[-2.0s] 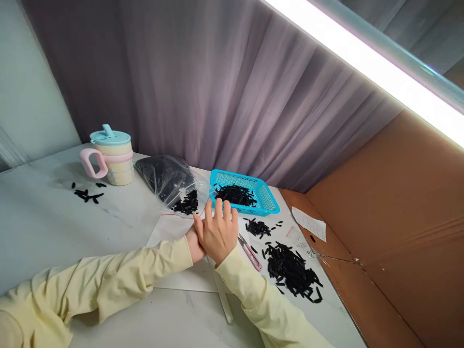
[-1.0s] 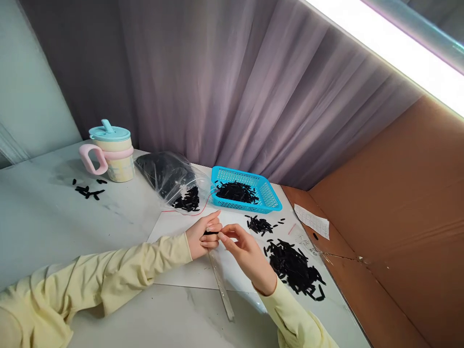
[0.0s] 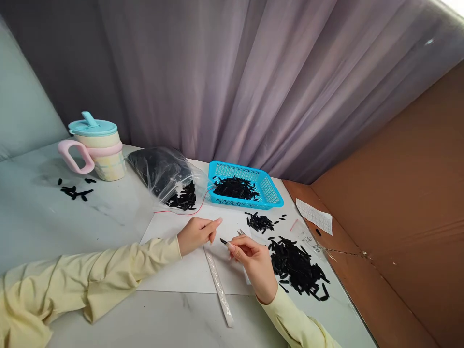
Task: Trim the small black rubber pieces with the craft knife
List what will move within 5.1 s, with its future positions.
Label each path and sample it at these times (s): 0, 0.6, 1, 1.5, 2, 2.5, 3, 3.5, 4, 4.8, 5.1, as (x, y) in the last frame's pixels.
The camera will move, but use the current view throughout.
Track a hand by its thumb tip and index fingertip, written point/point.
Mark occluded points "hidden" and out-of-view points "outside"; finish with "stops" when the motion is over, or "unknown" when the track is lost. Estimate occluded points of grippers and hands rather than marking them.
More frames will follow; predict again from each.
handful of black rubber pieces: (207, 243) (207, 255) hidden hidden hidden hidden (202, 248) (203, 246) (202, 246) (201, 250) (203, 257)
small black rubber piece: (224, 242) (220, 251) (221, 252) (221, 251) (222, 255) (227, 254) hidden hidden hidden hidden hidden
left hand: (223, 221)/(211, 244) (222, 240)/(207, 263) (222, 241)/(211, 265) (221, 241)/(210, 265) (217, 248)/(210, 265) (218, 243)/(209, 260) (219, 243)/(208, 261) (218, 225)/(212, 245) (216, 219)/(223, 243) (221, 226)/(218, 248) (223, 239)/(212, 266)
right hand: (227, 244)/(228, 250) (228, 252)/(221, 256) (230, 257)/(221, 252) (228, 257)/(218, 251) (234, 262)/(223, 251) (244, 264)/(232, 257) (302, 246)/(302, 252) unknown

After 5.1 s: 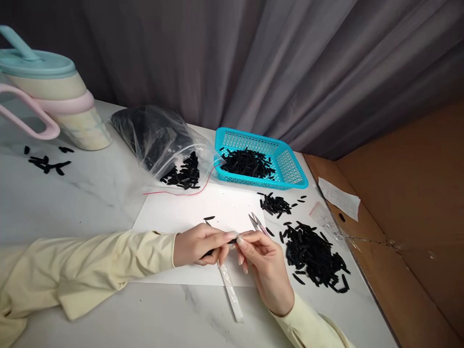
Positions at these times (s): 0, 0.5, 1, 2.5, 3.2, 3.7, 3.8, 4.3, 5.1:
handful of black rubber pieces: (208, 253) hidden hidden (204, 244) (209, 255) (209, 255) (209, 254) (210, 253) (211, 251)
small black rubber piece: (233, 242) (232, 247) (233, 251) (228, 255) (231, 250) (229, 251) (230, 250) stops
left hand: (235, 231)/(220, 263) (232, 236)/(215, 262) (231, 240)/(212, 264) (230, 243)/(204, 260) (233, 239)/(209, 264) (232, 236)/(207, 263) (232, 236)/(205, 261) (231, 235)/(207, 263) (232, 232)/(208, 265)
right hand: (238, 239)/(238, 246) (240, 249)/(236, 249) (240, 250)/(226, 267) (234, 252)/(222, 267) (239, 246)/(231, 265) (237, 248)/(228, 269) (237, 248)/(228, 269) (236, 246)/(232, 272) (234, 254)/(225, 251)

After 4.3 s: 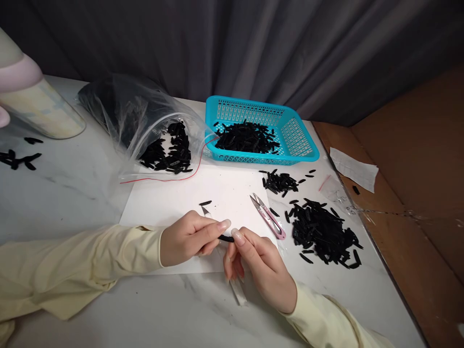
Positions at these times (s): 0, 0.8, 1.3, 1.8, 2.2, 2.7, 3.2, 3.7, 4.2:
small black rubber piece: (226, 239) (225, 236) (225, 237) (226, 242) (222, 243) (222, 246) stops
left hand: (228, 222)/(201, 255) (228, 219)/(201, 258) (227, 217)/(201, 257) (228, 225)/(196, 260) (226, 226)/(188, 268) (225, 229)/(187, 270) (230, 230)/(192, 267) (230, 229)/(195, 265) (231, 228)/(196, 263)
right hand: (234, 233)/(231, 262) (232, 242)/(222, 240) (235, 244)/(224, 244) (232, 246)/(221, 246) (230, 248)/(222, 250) (227, 249)/(219, 248) (231, 251)/(218, 246) stops

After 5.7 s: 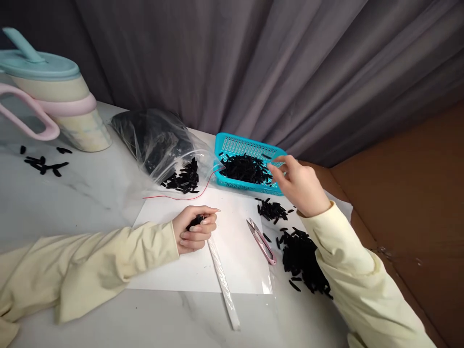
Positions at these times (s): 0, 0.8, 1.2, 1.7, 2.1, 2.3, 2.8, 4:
handful of black rubber pieces: (195, 222) (202, 239) (207, 248) (210, 262) stops
small black rubber piece: (213, 224) (221, 228) (237, 251) (233, 258) stops
left hand: (217, 211)/(203, 221) (219, 210)/(197, 218) (236, 234)/(206, 252) (237, 244)/(210, 268) (237, 245)/(211, 265) (236, 243)/(213, 264) (237, 247)/(211, 266) (235, 247)/(208, 262)
right hand: (269, 170)/(270, 169) (230, 229)/(225, 229) (249, 257)/(235, 253) (239, 263)/(232, 261) (238, 264)/(234, 264) (238, 264)/(231, 260) (241, 265)/(234, 266) (238, 264)/(233, 261)

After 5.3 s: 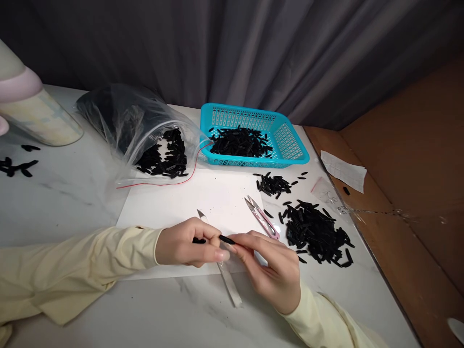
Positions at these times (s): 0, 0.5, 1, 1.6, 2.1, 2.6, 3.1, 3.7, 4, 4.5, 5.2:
white craft knife: (223, 267) (223, 267) (223, 267) (223, 267) (223, 267) (223, 267) (223, 267) (224, 199) (269, 174) (273, 204) (368, 243)
handful of black rubber pieces: (199, 241) (199, 244) (199, 243) (199, 240) (199, 245) (199, 249) (193, 253) (180, 262) (181, 256) (187, 254) (187, 253)
small black rubber piece: (226, 240) (226, 239) (223, 242) (225, 237) (227, 243) (225, 250) (216, 248) (210, 249) (210, 243) (215, 243) (216, 244)
left hand: (227, 253)/(201, 257) (222, 260)/(192, 262) (221, 258)/(195, 261) (227, 254)/(199, 260) (226, 248)/(215, 267) (226, 255)/(206, 270) (215, 253)/(190, 256) (207, 255)/(176, 265) (209, 251)/(179, 260) (208, 247)/(193, 266) (210, 246)/(194, 267)
right hand: (237, 244)/(229, 245) (236, 244)/(228, 246) (235, 245)/(226, 254) (232, 242)/(227, 251) (237, 247)/(231, 246) (230, 257)/(229, 262) (223, 246)/(219, 231) (244, 197)/(247, 184) (241, 190)/(241, 203) (234, 219)/(236, 224) (236, 250)/(251, 260)

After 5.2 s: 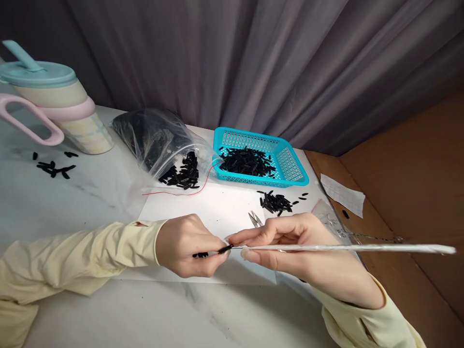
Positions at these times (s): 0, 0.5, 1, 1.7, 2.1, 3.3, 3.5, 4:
white craft knife: (341, 248) (344, 260) (343, 263) (344, 262) (344, 261) (344, 265) (344, 262) (343, 259)
left hand: (220, 250)/(206, 268) (220, 250)/(200, 258) stops
right hand: (245, 253)/(257, 262) (244, 253)/(257, 268) (243, 251)/(244, 262) (242, 250)/(241, 260) (242, 249)/(241, 261) (243, 248)/(248, 265) (242, 251)/(241, 263) (241, 247)/(244, 261)

